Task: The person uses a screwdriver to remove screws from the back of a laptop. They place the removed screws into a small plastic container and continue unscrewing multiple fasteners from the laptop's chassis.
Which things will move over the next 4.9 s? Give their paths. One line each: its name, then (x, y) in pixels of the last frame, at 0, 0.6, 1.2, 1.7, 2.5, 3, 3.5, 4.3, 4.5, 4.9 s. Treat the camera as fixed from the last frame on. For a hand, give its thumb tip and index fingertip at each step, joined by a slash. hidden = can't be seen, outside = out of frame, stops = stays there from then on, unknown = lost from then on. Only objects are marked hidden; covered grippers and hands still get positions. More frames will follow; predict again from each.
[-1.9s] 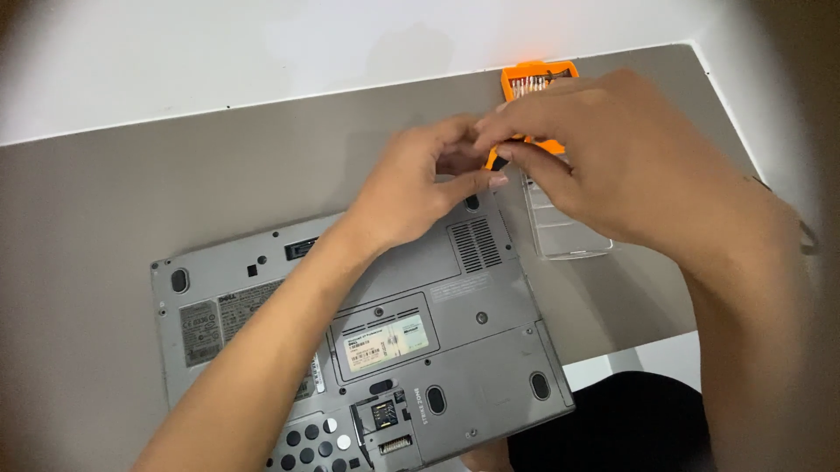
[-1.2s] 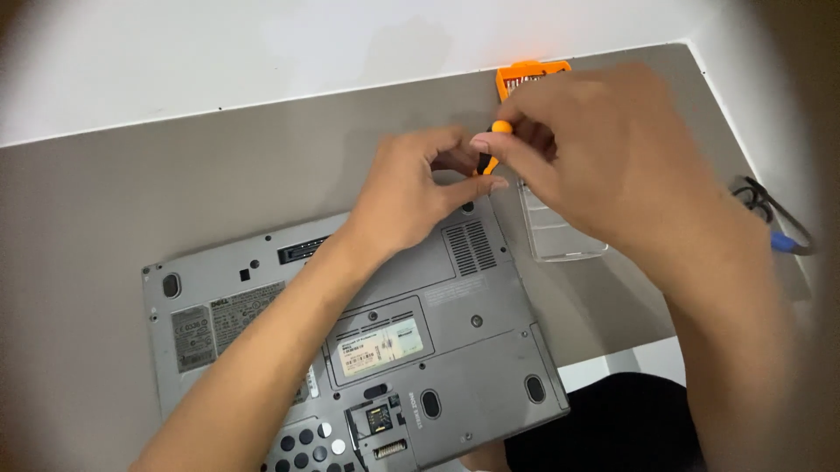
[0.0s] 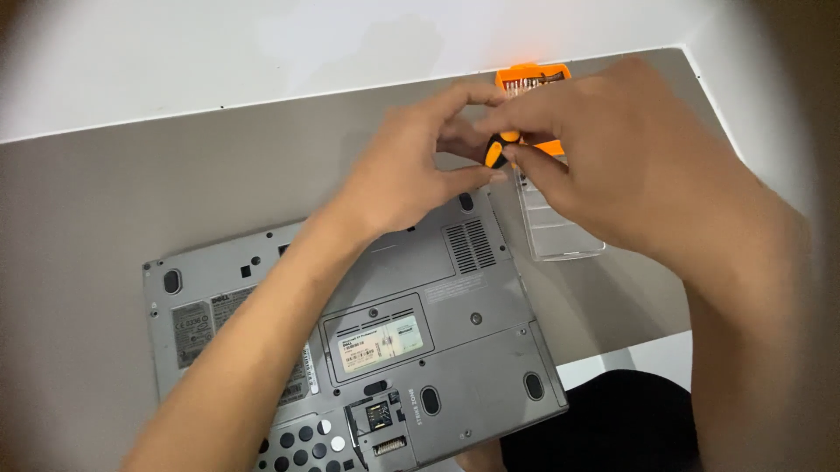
orange and black screwdriver: (497, 152) (497, 157) (494, 151) (492, 150) (497, 148) (496, 148) (500, 150) (459, 72) (412, 35) (344, 59)
tiny dark screw: hidden hidden hidden hidden hidden hidden hidden (501, 158) (526, 173) (526, 181)
left hand: (500, 178)/(514, 105) (516, 188)/(501, 137) (505, 183)/(503, 109) (491, 179)/(508, 105) (505, 184)/(504, 95) (498, 179)/(503, 91) (500, 183)/(501, 112) (488, 103)/(458, 46) (448, 61)/(408, 14) (379, 92)/(346, 37)
right hand: (519, 141)/(463, 145) (490, 126)/(500, 168) (499, 136)/(486, 126) (504, 146)/(460, 131) (494, 151)/(466, 152) (510, 149)/(463, 143) (522, 157)/(472, 142) (493, 174)/(500, 175) (529, 163)/(525, 168) (533, 184)/(541, 183)

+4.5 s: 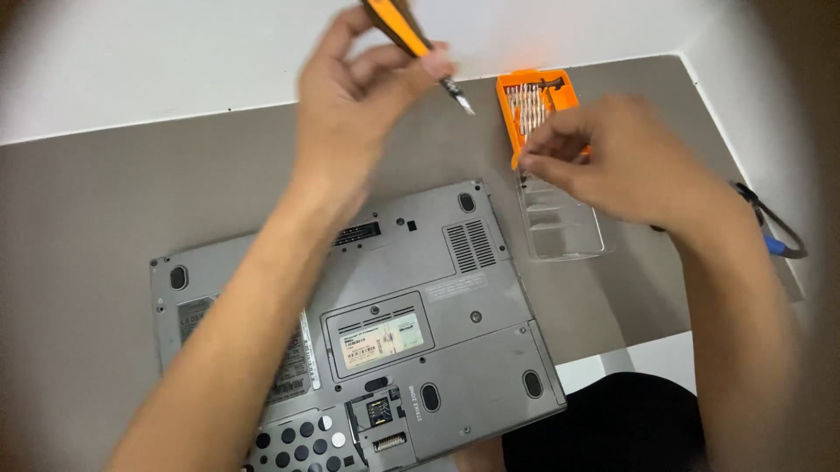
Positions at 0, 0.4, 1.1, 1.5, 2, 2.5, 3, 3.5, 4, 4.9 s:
orange and black screwdriver: (412, 39) (347, 62) (366, 167) (354, 154) (285, 161) (172, 233) (191, 205) (215, 203) (211, 201) (193, 241)
left hand: (446, 64)/(408, 20) (380, 93)/(349, 41) (375, 193)/(372, 146) (363, 172)/(356, 142) (308, 172)/(296, 151) (202, 235)/(183, 214) (207, 216)/(191, 184) (220, 215)/(222, 192) (222, 217)/(229, 203) (242, 257)/(209, 248)
right hand: (525, 165)/(522, 169) (530, 186)/(537, 185) (431, 148)/(437, 161) (429, 230)/(424, 190) (429, 253)/(425, 194) (463, 276)/(453, 209) (471, 268)/(465, 204) (427, 251)/(421, 201) (410, 246)/(417, 196) (218, 239)/(194, 246)

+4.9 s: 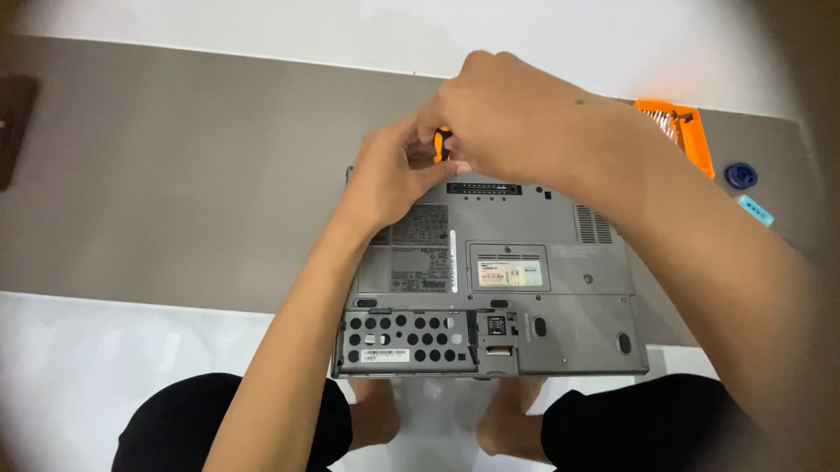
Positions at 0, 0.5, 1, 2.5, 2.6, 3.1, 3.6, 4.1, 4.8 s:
orange and black screwdriver: (441, 146) (454, 149) (445, 139) (444, 136) (447, 137) (451, 127) (448, 142) (445, 124) (453, 130)
left hand: (464, 167)/(449, 154) (483, 162)/(457, 116) (465, 157)/(444, 114) (459, 159)/(457, 137) (466, 156)/(465, 148) (453, 152)/(459, 151) (465, 158)/(459, 158) (452, 156)/(442, 169) (460, 152)/(469, 159)
right hand: (469, 146)/(434, 151) (462, 121)/(474, 148) (438, 117)/(469, 114) (441, 129)/(466, 120) (468, 141)/(462, 130) (454, 147)/(441, 141) (447, 125)/(486, 125) (427, 150)/(444, 108) (437, 133)/(484, 122)

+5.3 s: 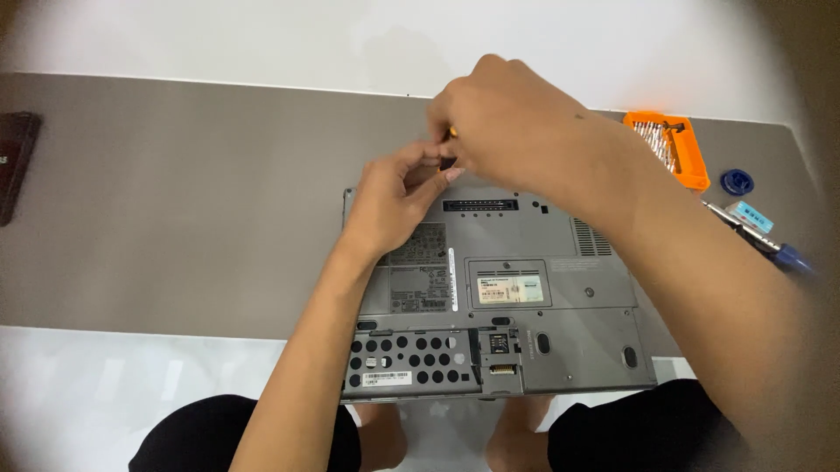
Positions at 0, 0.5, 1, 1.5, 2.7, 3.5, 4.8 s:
orange and black screwdriver: (449, 151) (450, 145) (443, 153) (446, 153) (468, 86) (474, 114) (324, 454)
left hand: (456, 172)/(460, 159) (441, 174)/(448, 169) (457, 178)/(459, 170) (456, 174)/(448, 177) (493, 98)/(497, 90) (495, 123)/(492, 122) (301, 428)/(361, 441)
right hand: (454, 151)/(450, 155) (437, 173)/(454, 131) (451, 164)/(458, 146) (469, 160)/(440, 165) (505, 167)/(500, 152) (661, 188)/(659, 193) (442, 216)/(496, 195)

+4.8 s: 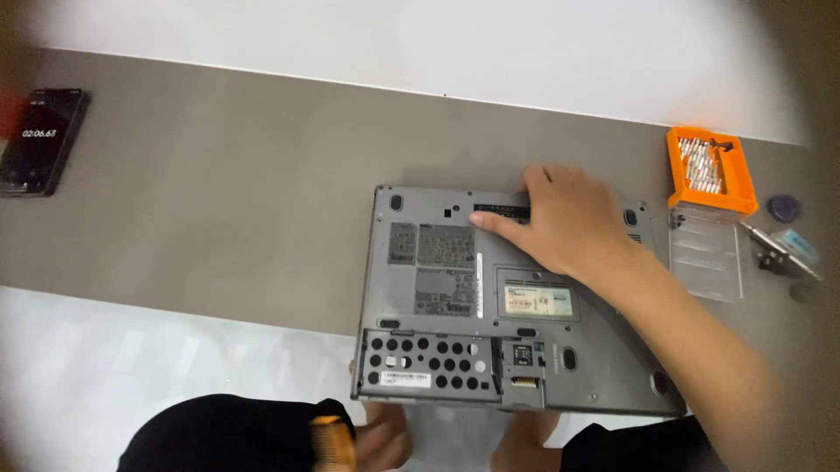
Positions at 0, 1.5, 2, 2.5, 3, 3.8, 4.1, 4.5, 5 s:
orange and black screwdriver: (333, 443) (562, 127) (620, 142) (645, 305) (655, 320) (655, 331) (660, 342) (654, 346) (649, 357)
gray laptop: (517, 302) (468, 259) (446, 231) stops
left hand: (313, 415)/(370, 435) (561, 140)/(546, 150) (620, 171)/(606, 179) (640, 333)/(628, 326) (644, 345)/(628, 339) (644, 353)/(635, 353) (650, 362)/(647, 352) (663, 379)/(640, 351) (667, 395)/(654, 372)
right hand: (474, 216)/(531, 200) (463, 407)/(467, 330) (479, 388)/(455, 361) (662, 295)/(660, 273) (665, 311)/(665, 304) (657, 332)/(688, 330) (683, 355)/(676, 329) (668, 359)/(682, 352) (665, 354)/(715, 386)

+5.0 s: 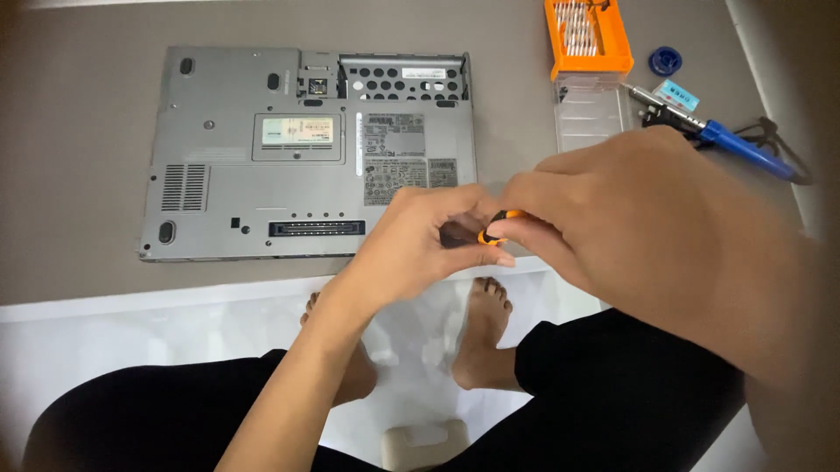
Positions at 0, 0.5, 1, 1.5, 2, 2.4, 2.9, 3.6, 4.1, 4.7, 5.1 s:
orange and black screwdriver: (497, 228) (499, 219) (502, 220) (502, 230) (503, 211) (499, 220) (509, 225) (500, 213) (499, 228) (498, 213) (484, 182)
left hand: (515, 260)/(502, 241) (514, 260)/(496, 244) (507, 265)/(509, 236) (502, 257)/(504, 247) (506, 259)/(499, 242) (508, 267)/(499, 245) (504, 256)/(501, 241) (506, 262)/(503, 244) (503, 256)/(507, 244) (506, 258)/(503, 228) (496, 223)/(492, 209)
right hand: (510, 220)/(561, 241) (499, 228)/(542, 238) (526, 218)/(553, 242) (513, 239)/(505, 235) (504, 228)/(536, 206) (502, 223)/(545, 227) (526, 229)/(516, 237) (508, 223)/(517, 219) (516, 240)/(498, 224) (506, 221)/(498, 212) (538, 216)/(512, 165)

